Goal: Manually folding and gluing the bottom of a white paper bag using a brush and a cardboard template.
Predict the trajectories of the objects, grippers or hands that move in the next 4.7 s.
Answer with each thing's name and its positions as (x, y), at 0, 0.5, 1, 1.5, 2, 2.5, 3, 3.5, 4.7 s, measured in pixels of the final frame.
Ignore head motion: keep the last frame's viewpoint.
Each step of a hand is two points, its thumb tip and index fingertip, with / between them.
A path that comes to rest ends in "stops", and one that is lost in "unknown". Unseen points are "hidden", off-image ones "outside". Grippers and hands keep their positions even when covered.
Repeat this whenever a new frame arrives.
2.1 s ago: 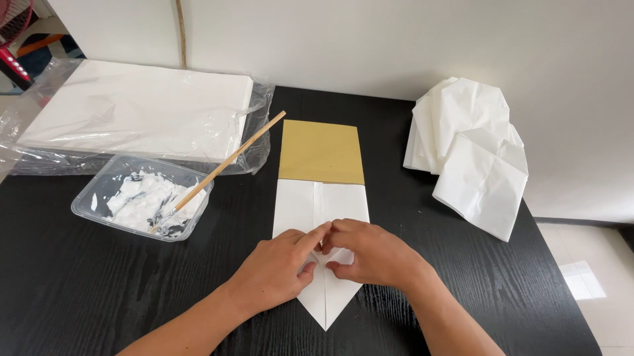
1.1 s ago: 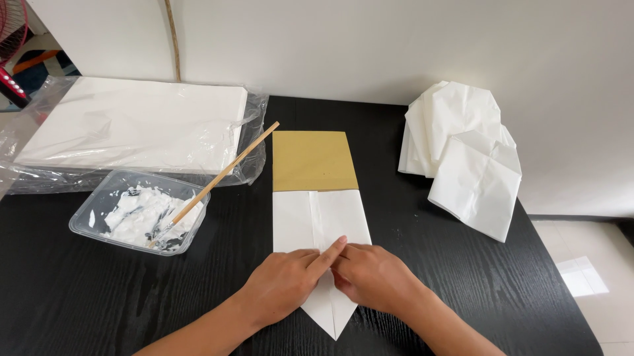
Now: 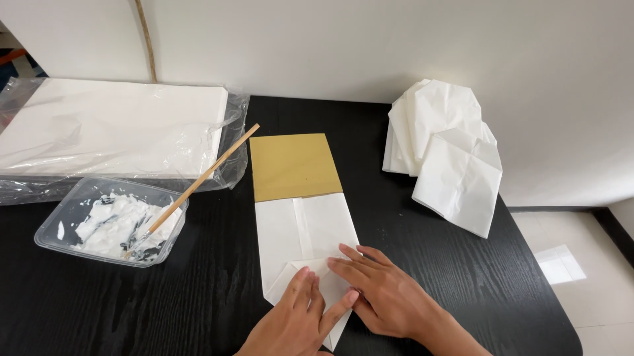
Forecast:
white paper bag: (308, 252) (309, 249) (311, 262) (314, 261) (314, 254) (317, 271) (319, 256) (313, 248) (317, 238)
tan cardboard template: (294, 167) (294, 171) (296, 176) (301, 173) (308, 171) (311, 182) (301, 169) (298, 164) (278, 163)
left hand: outside/(356, 295) (322, 342)/(312, 256) (297, 301)/(302, 246) (285, 289)/(308, 255) (275, 298)/(318, 262) (301, 255)/(306, 271) (292, 272)/(313, 253) (306, 305)/(320, 262) (329, 316)/(330, 268)
right hand: (347, 296)/(328, 267) (335, 308)/(318, 270) (343, 287)/(327, 260) (334, 306)/(324, 266) (345, 322)/(325, 271) (388, 258)/(371, 231) (353, 341)/(337, 314) (334, 344)/(327, 334) (363, 318)/(349, 314)

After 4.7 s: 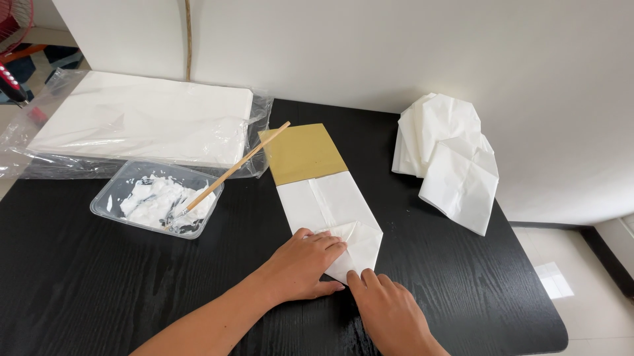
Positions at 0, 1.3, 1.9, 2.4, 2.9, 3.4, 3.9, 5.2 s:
white paper bag: (333, 222) (330, 224) (327, 220) (326, 215) (323, 210) (320, 202) stops
tan cardboard template: (302, 153) (307, 155) (309, 148) (315, 143) (320, 136) stops
left hand: (344, 289)/(344, 248) (321, 297)/(334, 234) (330, 283)/(329, 244) (325, 279)/(324, 246) (321, 272)/(314, 258) (318, 248)/(309, 251) (318, 238)/(305, 246) (327, 227)/(324, 217)
right hand: (372, 295)/(360, 291) (363, 274)/(365, 263) (356, 272)/(355, 257) (349, 275)/(344, 275) (337, 259)/(338, 266) (338, 252)/(338, 238) (342, 246)/(342, 246) (339, 234)/(343, 238)

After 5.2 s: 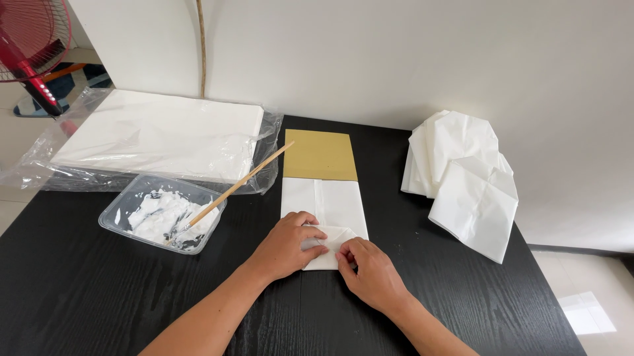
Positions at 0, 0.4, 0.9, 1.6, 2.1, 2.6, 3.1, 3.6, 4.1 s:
left hand: (327, 248)/(326, 238) (331, 244)/(329, 224) (332, 239)/(329, 226) (326, 231)/(331, 226) (321, 237)/(325, 218) (308, 276)/(300, 274) (294, 263)/(303, 261) (311, 253)/(313, 252) (312, 251)/(308, 257)
right hand: (339, 256)/(344, 260) (339, 253)/(347, 258) (335, 251)/(340, 257) (331, 254)/(338, 259) (329, 250)/(339, 255) (337, 275)/(341, 275) (347, 265)/(343, 261) (352, 249)/(349, 255) (338, 255)/(343, 263)

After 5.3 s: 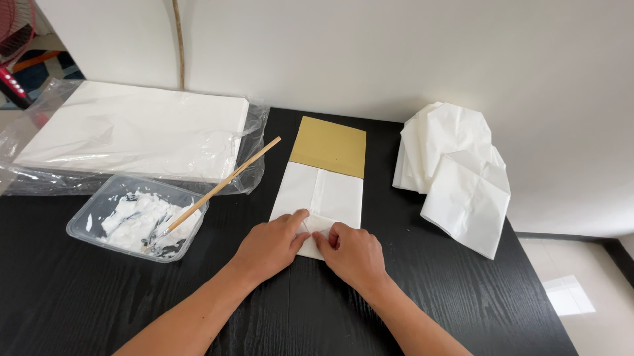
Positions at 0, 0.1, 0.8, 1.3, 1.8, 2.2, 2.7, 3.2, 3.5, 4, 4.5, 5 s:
white paper bag: (318, 206) (320, 206) (312, 236) (310, 246) (310, 253) (313, 267) (307, 250) (312, 249) (314, 250) (314, 248) (317, 252) (321, 254)
tan cardboard template: (329, 146) (331, 150) (312, 163) (297, 168) (303, 163) (308, 166) (287, 171) (298, 169) (306, 169) stops
wooden-handled glue brush: (215, 191) (215, 191) (215, 191) (215, 191) (210, 185) (195, 186) (317, 177) (414, 225) (437, 268) (429, 294) (426, 291) (433, 299)
left hand: (304, 235)/(303, 227) (302, 231)/(307, 221) (304, 260)/(304, 249) (303, 263)/(304, 251) (305, 264)/(304, 251) (306, 262)/(296, 263) (291, 338)/(294, 263) (311, 335)/(299, 260) (309, 330)/(292, 260) (321, 316)/(292, 324) (326, 319)/(296, 320) (324, 325)/(296, 320)
right hand: (317, 237)/(332, 252) (317, 237)/(332, 252) (309, 267)/(335, 281) (322, 221)/(325, 232) (230, 151)/(233, 164) (190, 151)/(195, 171) (365, 126)/(352, 147) (465, 181)/(444, 194) (497, 236)/(474, 239) (479, 264)/(466, 268) (468, 263)/(457, 269) (471, 265)/(463, 275)

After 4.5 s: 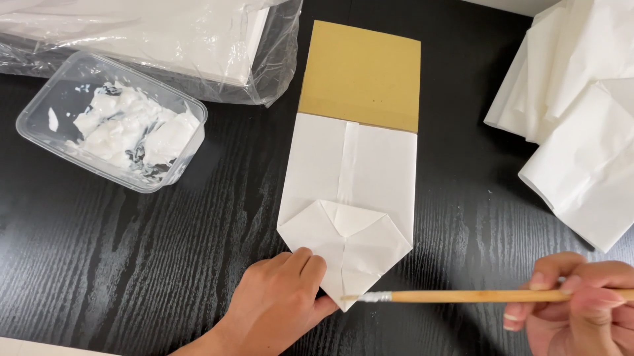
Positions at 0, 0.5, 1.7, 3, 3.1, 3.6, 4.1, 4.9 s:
wooden-handled glue brush: (495, 296) (503, 308) (518, 306) (541, 296) (539, 294) (551, 297) (557, 300) (555, 312)
left hand: (344, 290)/(305, 289) (340, 297)/(306, 289) (333, 287)/(341, 282) (334, 286)/(330, 298) (333, 287)/(333, 294) (337, 287)/(330, 298) (335, 288)/(333, 296) (339, 301)/(329, 276)
right hand: (598, 289)/(568, 289) (602, 292)/(576, 299) outside/(609, 289) (621, 278)/(595, 291) (609, 276)/(584, 288) (612, 286)/(587, 296) (618, 295)/(595, 304) outside

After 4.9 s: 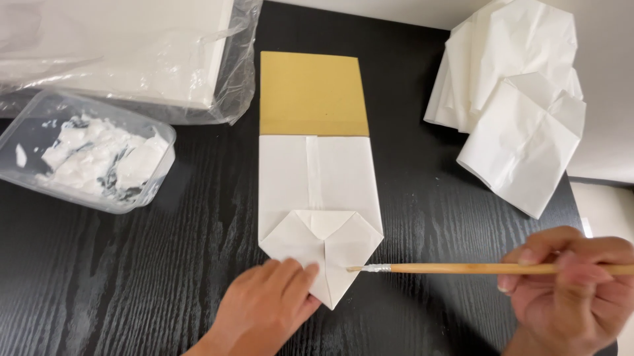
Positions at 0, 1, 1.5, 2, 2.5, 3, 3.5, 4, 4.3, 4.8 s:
white paper bag: (319, 215) (322, 213) (319, 214) (318, 215) (319, 214) (320, 214) (320, 216) (318, 217) (317, 215) (293, 220)
tan cardboard template: (313, 94) (309, 96) (307, 97) (307, 98) (307, 97) (310, 99) (308, 101) (307, 101) (300, 101) (296, 101)
wooden-handled glue brush: (495, 269) (447, 250) (468, 277) (461, 272) (487, 285) (489, 285) (503, 300) (510, 306) (400, 204) (174, 116)
left hand: (318, 293)/(306, 270) (320, 293)/(292, 234) (320, 293)/(291, 235) stops
right hand: (582, 265)/(563, 267) (464, 250)/(458, 249) (483, 272)/(476, 284) (468, 275)/(464, 278) (557, 282)/(540, 282) (543, 292)/(524, 291) (538, 314)/(523, 315) (598, 331)/(566, 321) (431, 222)/(428, 216) (136, 70)/(168, 98)

